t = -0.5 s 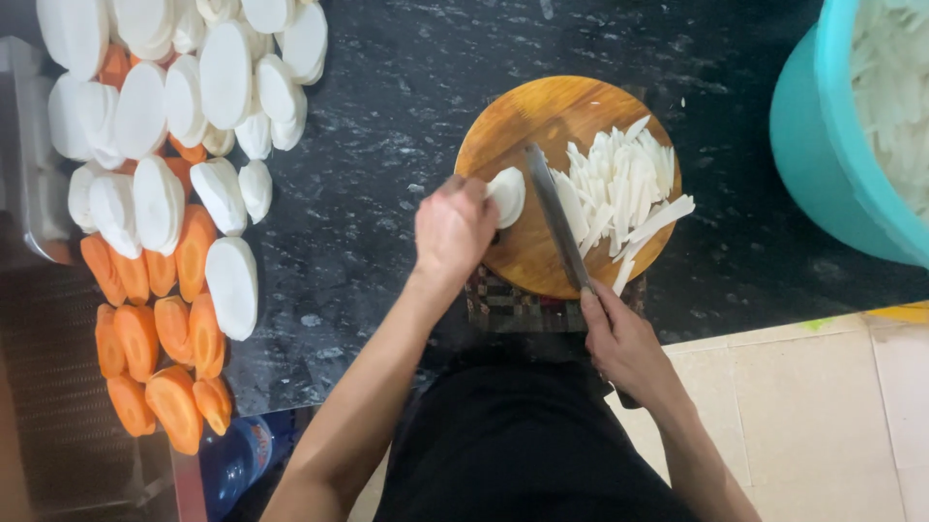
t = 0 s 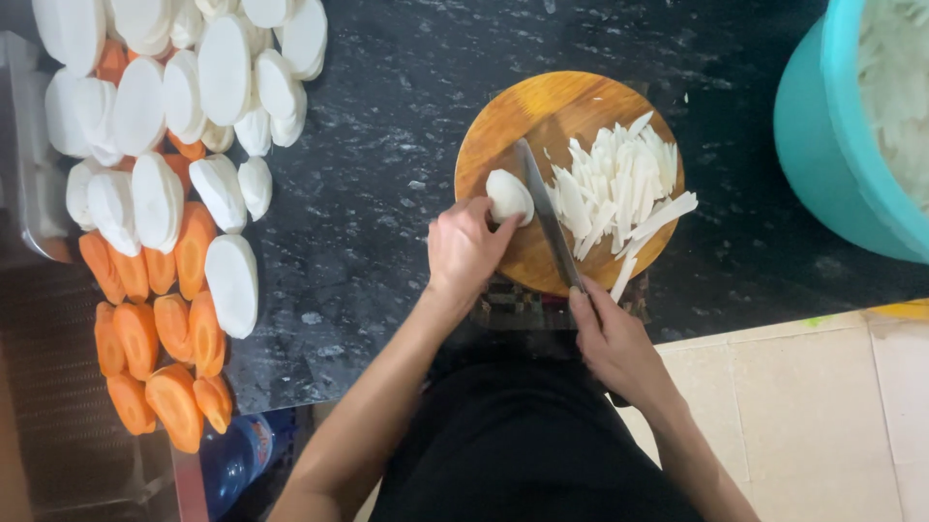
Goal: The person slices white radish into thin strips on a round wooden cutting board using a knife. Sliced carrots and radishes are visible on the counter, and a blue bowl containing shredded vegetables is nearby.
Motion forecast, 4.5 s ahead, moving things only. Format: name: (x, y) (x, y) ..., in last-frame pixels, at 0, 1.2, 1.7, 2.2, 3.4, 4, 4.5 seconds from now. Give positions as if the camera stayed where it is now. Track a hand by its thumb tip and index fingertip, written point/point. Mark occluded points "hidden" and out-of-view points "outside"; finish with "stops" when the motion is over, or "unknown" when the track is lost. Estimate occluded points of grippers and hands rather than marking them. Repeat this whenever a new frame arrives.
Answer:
kitchen knife: (560, 246) (557, 253) (552, 244) (541, 229) (544, 246) (539, 237) (539, 240)
left hand: (514, 222)/(491, 204) (521, 223)/(521, 198) (514, 230)/(518, 195) (513, 225)/(517, 193) (511, 232)/(513, 192) (506, 236)/(512, 194) (503, 238)/(511, 194)
right hand: (569, 291)/(566, 281) (558, 300)/(561, 278) (560, 292)/(558, 263) (549, 277)/(546, 251) (554, 293)/(551, 268) (550, 282)/(545, 255) (549, 286)/(545, 262)

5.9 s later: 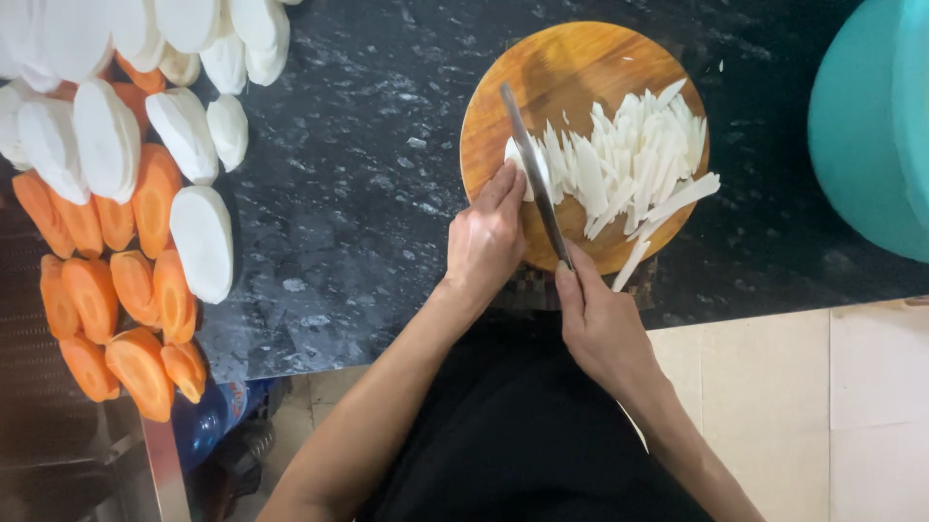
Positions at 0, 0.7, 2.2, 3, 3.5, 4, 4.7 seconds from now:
kitchen knife: (550, 219) (558, 220) (547, 231) (587, 202) (627, 214) (738, 227) (729, 248)
small stack of white radish slices: (523, 167) (522, 173) (527, 177) (542, 169) (560, 166) (547, 168) (547, 168)
left hand: (510, 203)/(522, 171) (513, 200)/(523, 173) (517, 200)/(519, 183) (519, 186)/(521, 157) (630, 227)/(622, 169) (504, 123)/(457, 93) (638, 258)/(617, 258)
right hand: (559, 267)/(555, 237) (559, 263)/(553, 233) (554, 279)/(551, 248) (588, 259)/(583, 227) (617, 282)/(630, 239) (678, 261)/(693, 246) (677, 281)/(685, 266)

